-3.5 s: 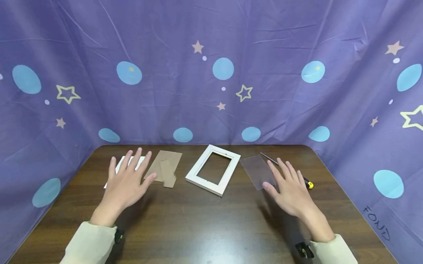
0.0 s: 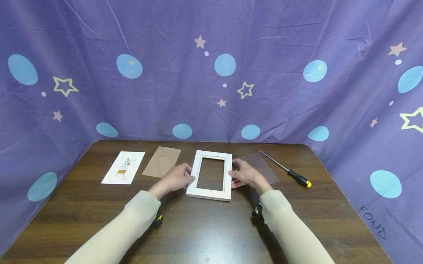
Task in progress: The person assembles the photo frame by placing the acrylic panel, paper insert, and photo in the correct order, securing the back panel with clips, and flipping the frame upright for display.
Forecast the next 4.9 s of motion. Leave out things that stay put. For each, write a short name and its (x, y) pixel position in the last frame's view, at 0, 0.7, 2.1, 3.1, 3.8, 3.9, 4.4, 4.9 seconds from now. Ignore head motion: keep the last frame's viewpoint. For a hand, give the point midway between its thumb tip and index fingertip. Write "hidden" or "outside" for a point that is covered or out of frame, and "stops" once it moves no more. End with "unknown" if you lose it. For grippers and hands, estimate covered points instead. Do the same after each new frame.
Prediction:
white photo frame: (211, 175) (211, 182) stops
left hand: (188, 176) (187, 187) (186, 187) (157, 156) (156, 157) (155, 156) (170, 150) (186, 173)
right hand: (225, 167) (224, 172) (222, 175) (222, 175) (222, 176) (223, 176) (223, 175) (246, 160)

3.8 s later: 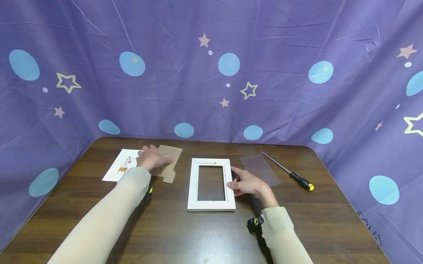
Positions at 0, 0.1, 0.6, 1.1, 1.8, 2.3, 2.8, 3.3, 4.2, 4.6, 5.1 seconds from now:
clear acrylic panel: (260, 171) (260, 171) (260, 171) (260, 171) (260, 171) (260, 171) (261, 172) (259, 170) (242, 162) (227, 165) (215, 173)
left hand: (157, 155) (156, 155) (171, 149) (186, 173) (188, 184) stops
right hand: (223, 176) (224, 176) (224, 176) (248, 161) (257, 172) (259, 171) (261, 170) (262, 165) (246, 154) (233, 159) (222, 167)

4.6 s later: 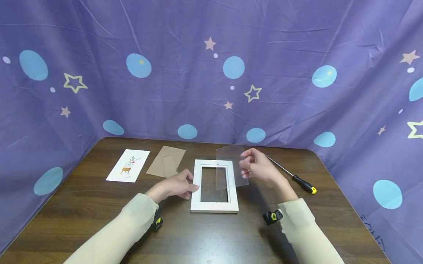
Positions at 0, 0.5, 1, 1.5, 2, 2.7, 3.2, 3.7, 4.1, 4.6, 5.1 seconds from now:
clear acrylic panel: (231, 166) (219, 174) (215, 178) (215, 180) (214, 181) stops
right hand: (236, 161) (225, 168) (220, 172) (220, 173) (219, 176) (219, 178) (219, 179) (219, 177) (219, 177) (226, 176) (229, 180)

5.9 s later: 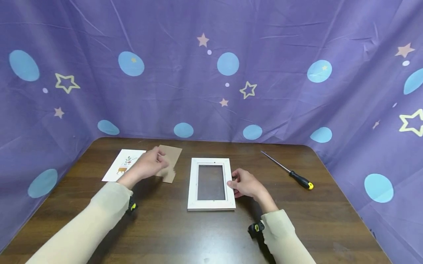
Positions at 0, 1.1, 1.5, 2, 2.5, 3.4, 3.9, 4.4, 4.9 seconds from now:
deer picture card: (124, 165) (126, 165) (127, 165) (130, 163) (135, 156) (135, 148) (153, 151) (184, 161) (201, 173)
left hand: (162, 159) (130, 162) (132, 161) (135, 160) (130, 161) (124, 154) (141, 144) (170, 156) (186, 168)

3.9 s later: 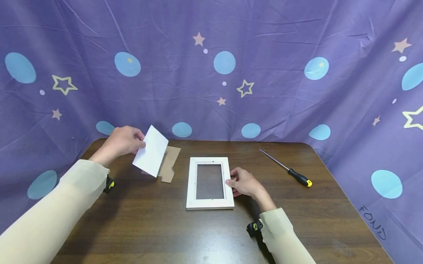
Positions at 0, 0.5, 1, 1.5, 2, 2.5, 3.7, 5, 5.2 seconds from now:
deer picture card: (151, 151) (182, 160) (199, 172) (204, 176) (207, 179) (209, 180) stops
left hand: (139, 144) (167, 156) (184, 168) (188, 173) (189, 175) (190, 173) (195, 175) (178, 155) (170, 151)

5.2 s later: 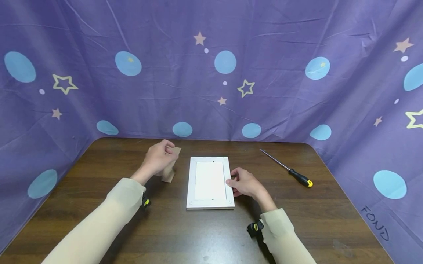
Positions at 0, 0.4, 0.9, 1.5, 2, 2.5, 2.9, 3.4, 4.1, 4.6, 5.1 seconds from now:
brown back panel with stand: (165, 164) (165, 164) (165, 164) (162, 162) (162, 162) (163, 162) (164, 162) (171, 160) (198, 173) (205, 177) (209, 179)
left hand: (170, 150) (157, 150) (152, 156) (153, 159) (151, 159) (152, 159) (150, 158) (156, 154) (183, 167) (191, 172) (194, 174)

